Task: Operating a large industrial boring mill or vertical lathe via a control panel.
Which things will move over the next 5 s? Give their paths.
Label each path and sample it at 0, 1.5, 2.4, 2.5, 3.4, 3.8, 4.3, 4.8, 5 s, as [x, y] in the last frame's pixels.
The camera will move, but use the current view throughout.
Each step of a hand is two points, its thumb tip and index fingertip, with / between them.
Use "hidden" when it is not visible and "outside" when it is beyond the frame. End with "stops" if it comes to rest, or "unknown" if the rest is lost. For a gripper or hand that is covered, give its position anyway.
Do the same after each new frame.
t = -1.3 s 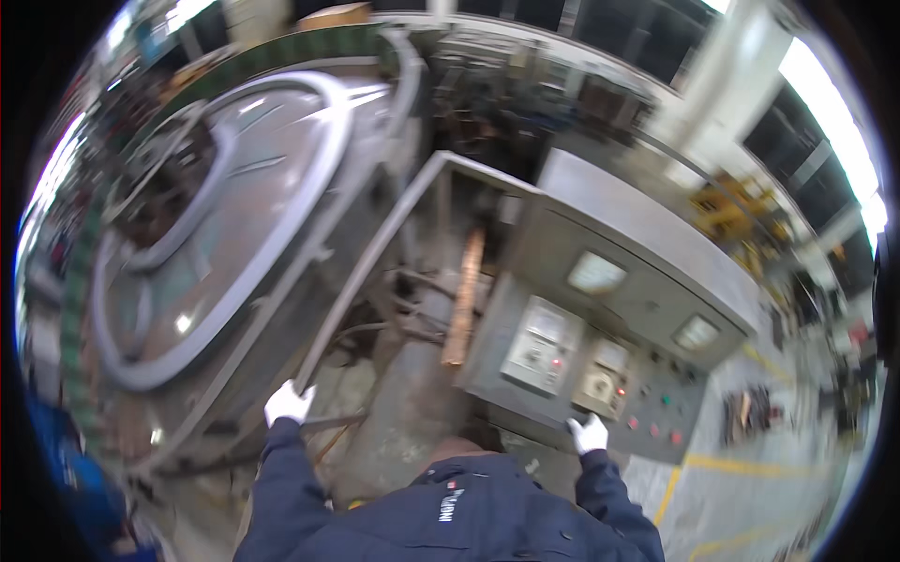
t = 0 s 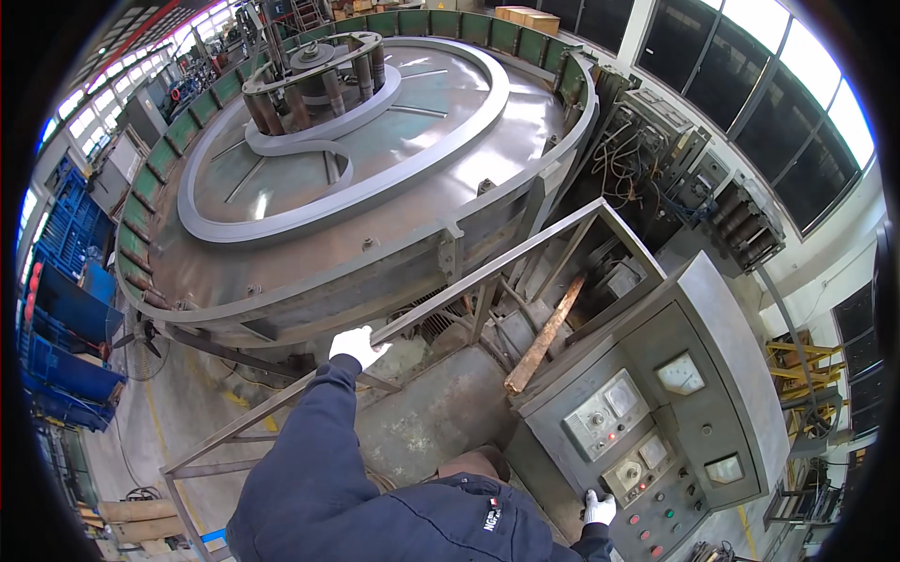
left hand: [390, 346]/[367, 337] [391, 345]/[368, 341] [386, 349]/[363, 341] [389, 345]/[366, 336] [375, 328]/[352, 318] [375, 331]/[357, 323] [384, 347]/[363, 337] stops
right hand: [591, 492]/[601, 496] [592, 488]/[609, 494] [589, 490]/[598, 493] [589, 491]/[599, 496] [577, 482]/[586, 488] [581, 478]/[592, 484] [585, 494]/[597, 497] stops

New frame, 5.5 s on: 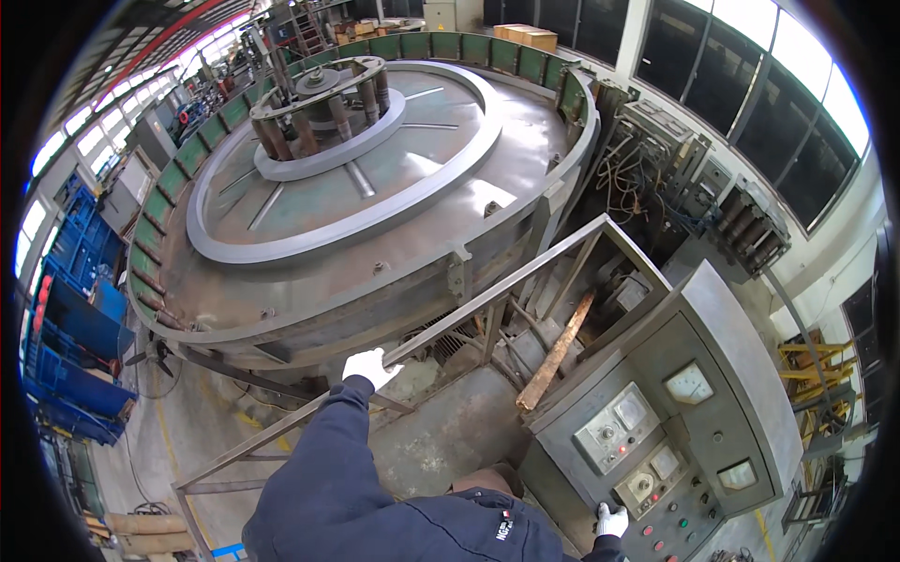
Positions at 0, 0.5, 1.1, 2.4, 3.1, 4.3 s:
left hand: [402, 367]/[380, 359] [403, 367]/[380, 361] [402, 367]/[379, 362] [400, 368]/[377, 360] [402, 368]/[380, 359] [389, 352]/[365, 342]

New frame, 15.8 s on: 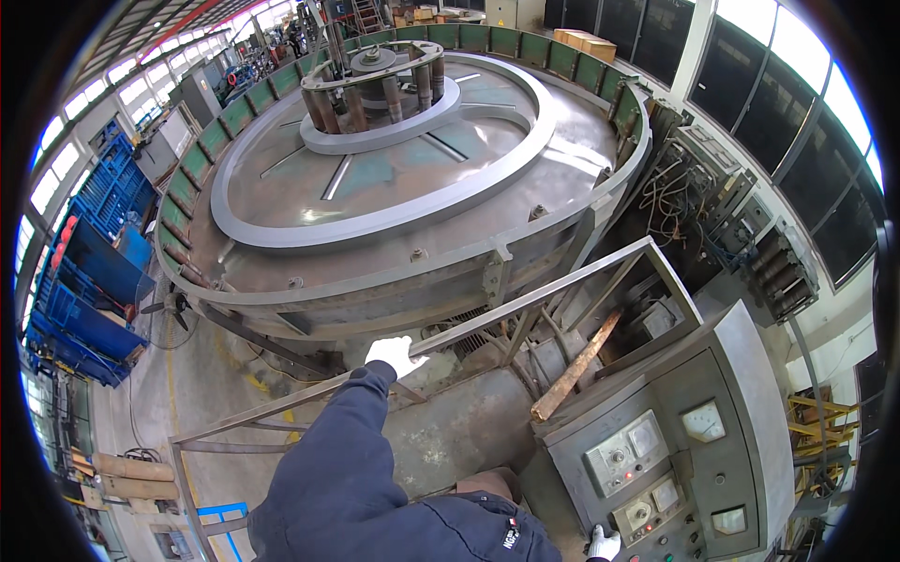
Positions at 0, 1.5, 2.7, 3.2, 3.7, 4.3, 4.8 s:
left hand: [427, 359]/[404, 349] [426, 359]/[403, 349] [415, 342]/[394, 327] [414, 343]/[392, 330] [420, 358]/[400, 344] stops

